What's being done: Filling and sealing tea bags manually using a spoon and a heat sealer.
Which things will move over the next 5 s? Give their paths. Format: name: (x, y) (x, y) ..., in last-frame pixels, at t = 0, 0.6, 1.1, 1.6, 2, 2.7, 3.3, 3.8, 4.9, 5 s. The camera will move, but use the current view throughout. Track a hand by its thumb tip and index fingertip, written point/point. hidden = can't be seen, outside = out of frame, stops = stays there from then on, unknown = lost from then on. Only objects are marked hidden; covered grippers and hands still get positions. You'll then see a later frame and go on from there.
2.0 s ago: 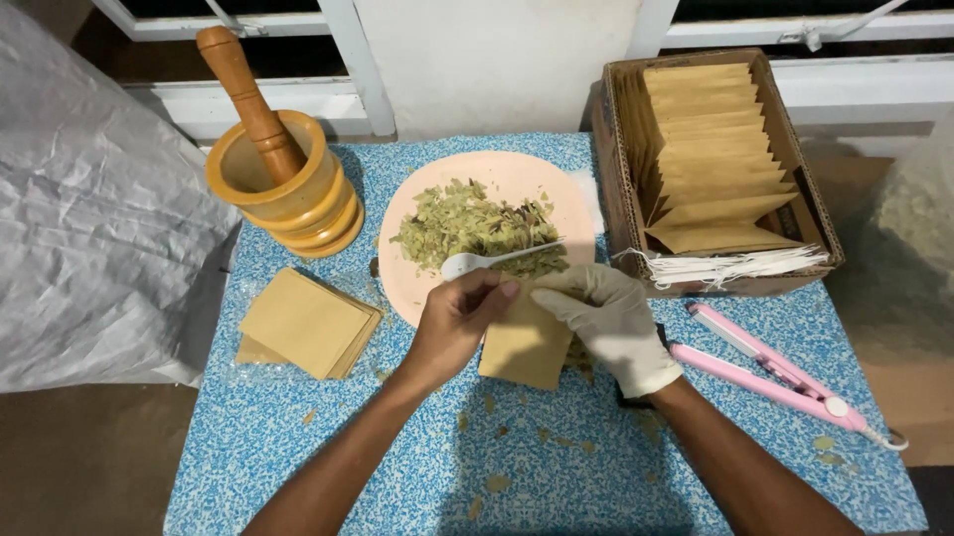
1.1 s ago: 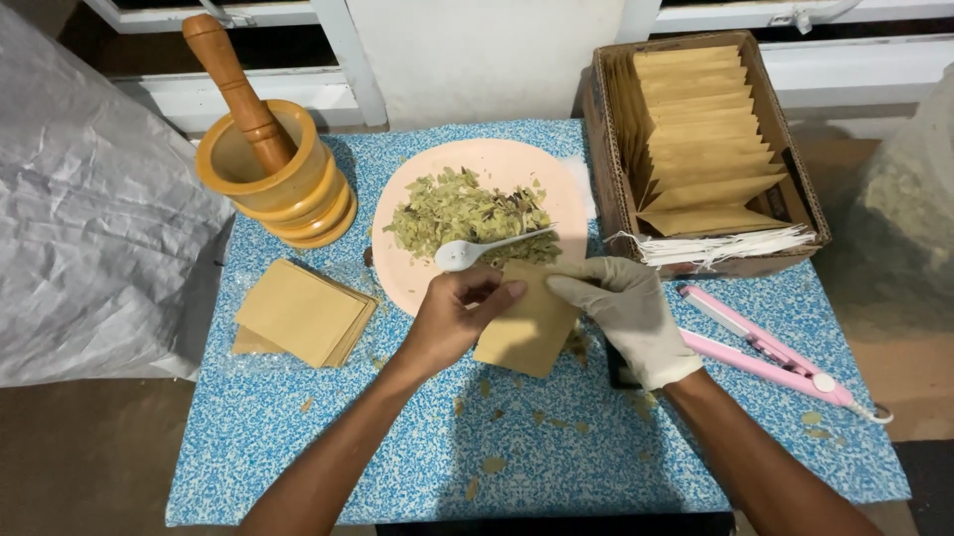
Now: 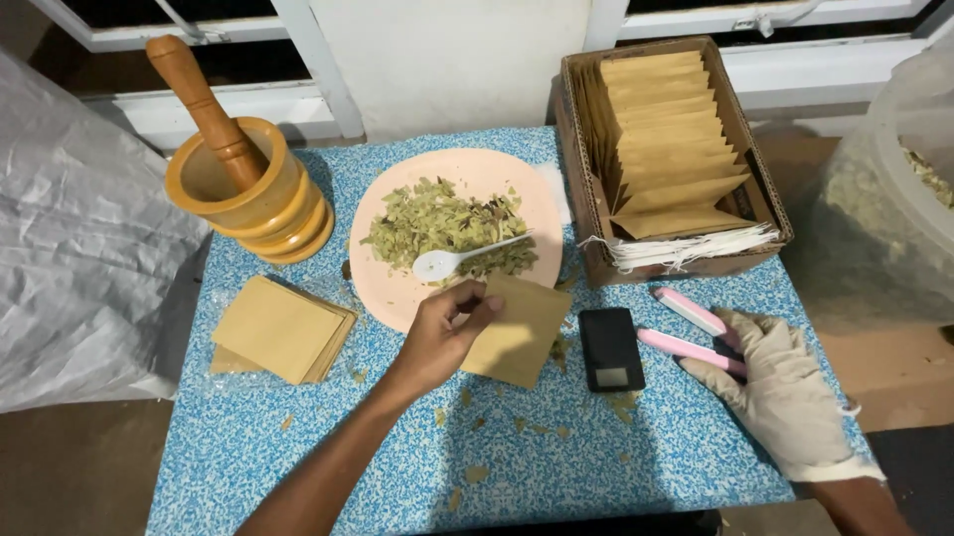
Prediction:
brown paper tea bag: (516, 329) (518, 329) (521, 335) (525, 345) (526, 349) (526, 349) (524, 349) (515, 341) (515, 329) (516, 330)
pink heat sealer iron: (736, 350) (663, 337) (589, 336) (588, 341) (588, 340) (587, 341) (588, 341) (577, 319) (589, 320) (588, 321)
left hand: (497, 302)/(506, 307) (503, 309)/(507, 310) (510, 320)/(515, 311) (517, 331)/(522, 316) (519, 333)/(524, 319) (519, 332)/(524, 318) (517, 330)/(523, 317) (506, 312)/(516, 301) (515, 322)/(516, 315) (516, 322)/(517, 316)
right hand: (692, 368)/(711, 310) (623, 362)/(610, 281) (547, 353)/(541, 308) (551, 347)/(561, 317) (551, 346)/(558, 315) (542, 340)/(541, 313) (546, 340)/(551, 316) (536, 319)/(559, 324) (536, 322)/(555, 314) (535, 321)/(555, 313)

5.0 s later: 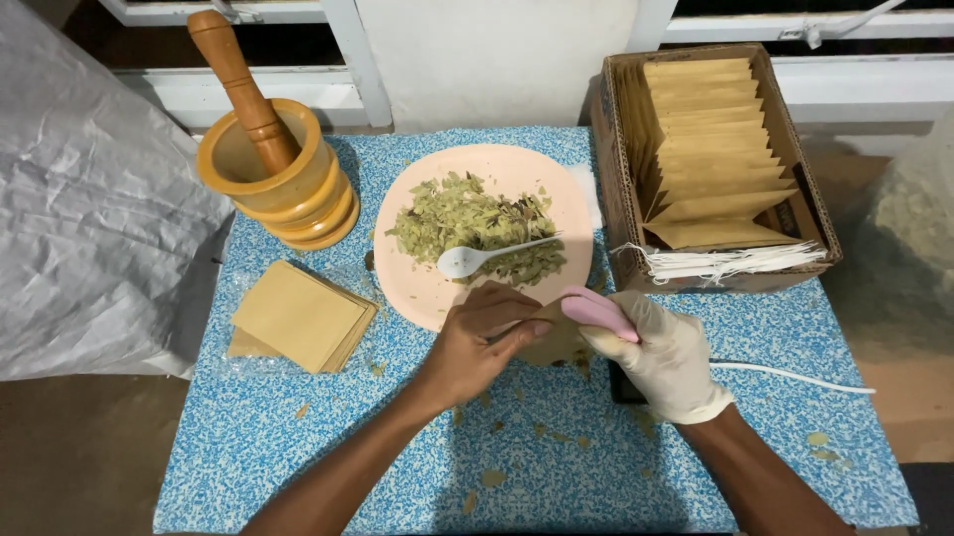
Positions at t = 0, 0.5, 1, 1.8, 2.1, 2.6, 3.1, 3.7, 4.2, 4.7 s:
brown paper tea bag: (546, 332) (548, 328) (549, 327) (550, 326) (549, 326) (550, 324) (556, 318) (557, 317) (554, 318) (552, 324)
left hand: (548, 324)/(548, 317) (549, 331)/(547, 330) (550, 333)/(546, 328) (551, 340)/(541, 330) (551, 344)/(540, 333) (547, 341)/(536, 332) (538, 335)/(524, 327) (542, 323)/(527, 324) (536, 312)/(531, 311) (538, 319)/(540, 314)
right hand: (566, 325)/(586, 318) (568, 320)/(587, 313) (570, 317)/(589, 309) (574, 310)/(588, 302) (584, 313)/(597, 305) (589, 311)/(603, 302) (582, 304)/(594, 293) (588, 301)/(600, 289) (576, 309)/(587, 298) (578, 311)/(590, 302)

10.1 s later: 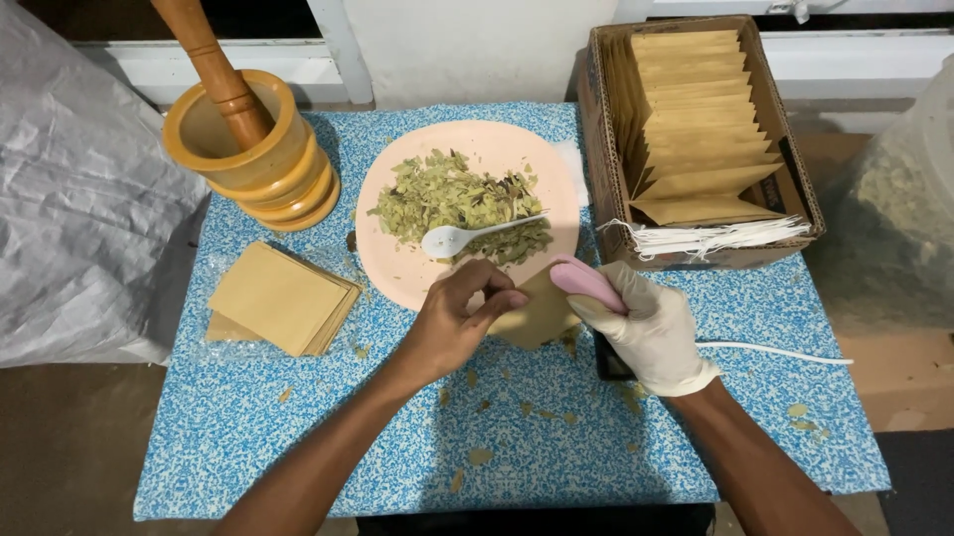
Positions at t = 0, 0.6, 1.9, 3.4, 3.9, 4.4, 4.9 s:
brown paper tea bag: (532, 308) (540, 297) (547, 292) (547, 294) (543, 295) stops
left hand: (523, 293)/(513, 300) (511, 291)/(510, 294) (522, 295)/(510, 293) (513, 306)/(509, 278) (514, 301)/(506, 292) stops
right hand: (573, 285)/(584, 283) (575, 289)/(587, 279) (581, 284)/(598, 272) (590, 280)/(606, 271) (581, 283)/(595, 277) (576, 281)/(589, 276) (568, 281)/(579, 278)

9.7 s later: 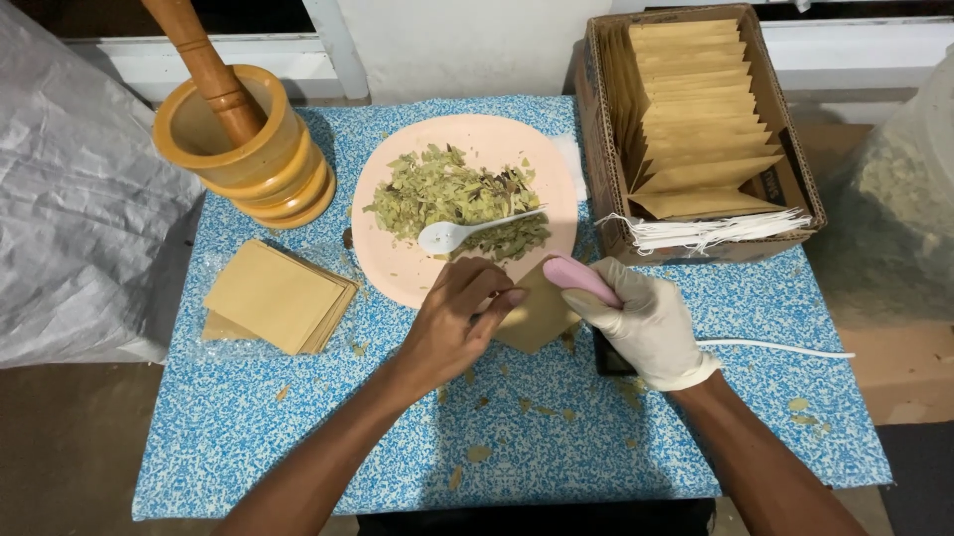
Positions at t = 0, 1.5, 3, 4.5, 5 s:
brown paper tea bag: (531, 308) (530, 308) (530, 308) (535, 295) (555, 305)
pink heat sealer iron: (610, 298) (611, 297) (610, 297) (752, 336) (757, 339)
right hand: (556, 289)/(566, 289) (564, 293)/(574, 294) (566, 292)/(576, 295) (694, 344)/(709, 271) (626, 344)/(630, 256)

